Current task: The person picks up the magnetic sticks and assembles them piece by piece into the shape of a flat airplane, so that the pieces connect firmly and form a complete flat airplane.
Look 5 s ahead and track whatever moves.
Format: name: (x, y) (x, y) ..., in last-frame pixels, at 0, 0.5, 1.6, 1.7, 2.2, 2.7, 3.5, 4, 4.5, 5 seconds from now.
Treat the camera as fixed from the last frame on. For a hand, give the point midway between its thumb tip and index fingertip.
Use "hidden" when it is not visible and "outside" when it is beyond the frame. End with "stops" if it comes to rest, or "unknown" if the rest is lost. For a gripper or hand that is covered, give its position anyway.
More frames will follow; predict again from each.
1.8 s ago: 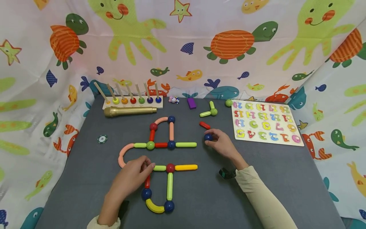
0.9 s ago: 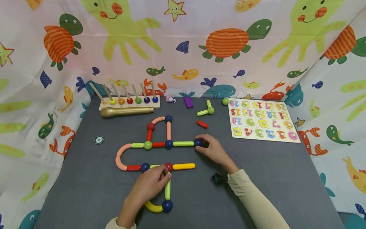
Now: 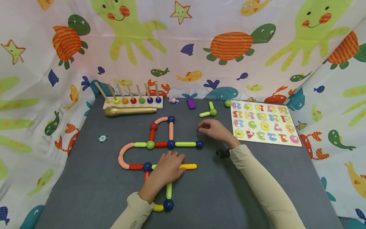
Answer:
blue magnetic ball: (200, 144) (199, 148) (198, 155) (198, 155) (197, 157) (198, 156) stops
left hand: (187, 165) (187, 167) (185, 161) (185, 161) (167, 153) (147, 171) (146, 177) (122, 158) (127, 151) (127, 152)
right hand: (200, 128) (199, 147) (197, 155) (198, 155) (198, 157) (197, 156) (198, 154) stops

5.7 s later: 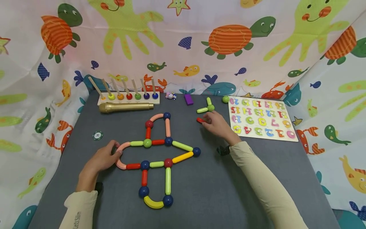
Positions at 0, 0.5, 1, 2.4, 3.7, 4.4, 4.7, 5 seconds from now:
short red magnetic stick: (201, 120) (203, 126) (206, 143) stops
short green magnetic stick: (202, 110) (202, 110) (202, 110) (202, 110) (206, 111) (218, 104) (222, 109) (222, 135)
short green magnetic stick: (209, 101) (209, 101) (209, 101) (209, 101) hidden hidden (218, 115) (218, 114)
green magnetic ball: (211, 108) (211, 108) (211, 108) (211, 108) hidden (215, 121) stops
right hand: (204, 122) (205, 127) (207, 144) (208, 130) (206, 112) (217, 104) (220, 111) (221, 136)

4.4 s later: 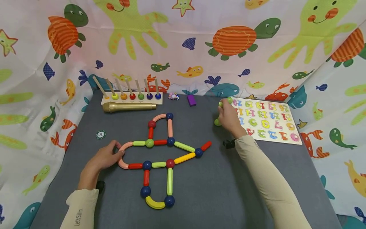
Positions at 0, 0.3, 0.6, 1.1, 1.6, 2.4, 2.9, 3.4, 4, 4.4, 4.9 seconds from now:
short green magnetic stick: (221, 105) (225, 110) (224, 136) (211, 155) stops
short green magnetic stick: hidden (221, 116) (221, 115) (221, 115) (221, 115) (222, 115) (221, 117) (229, 141) (224, 147) (222, 147) (220, 146)
green magnetic ball: (217, 122) (218, 122) (218, 122) (218, 122) (218, 122) (218, 122) (219, 125) (227, 151) (222, 157) stops
left hand: (125, 150) (125, 151) (125, 150) (125, 151) (125, 151) (126, 151) (125, 151) (126, 151) (167, 142) (201, 148) (205, 148)
right hand: (220, 105) (223, 112) (223, 137) (209, 156) (207, 156) (224, 120) (221, 125) (227, 149) (221, 155) stops

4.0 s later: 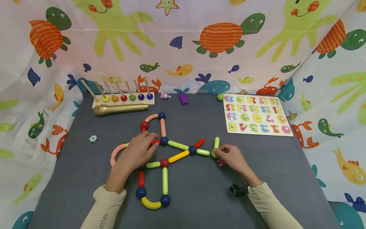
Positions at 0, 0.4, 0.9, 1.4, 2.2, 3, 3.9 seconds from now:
green magnetic ball: (220, 97) (220, 97) (220, 97) (220, 97) (220, 99) (206, 124) (205, 136)
left hand: (160, 142) (194, 146) (198, 145) stops
right hand: (215, 152) (214, 152) (213, 152) (217, 143) (220, 99) (205, 123) (213, 138)

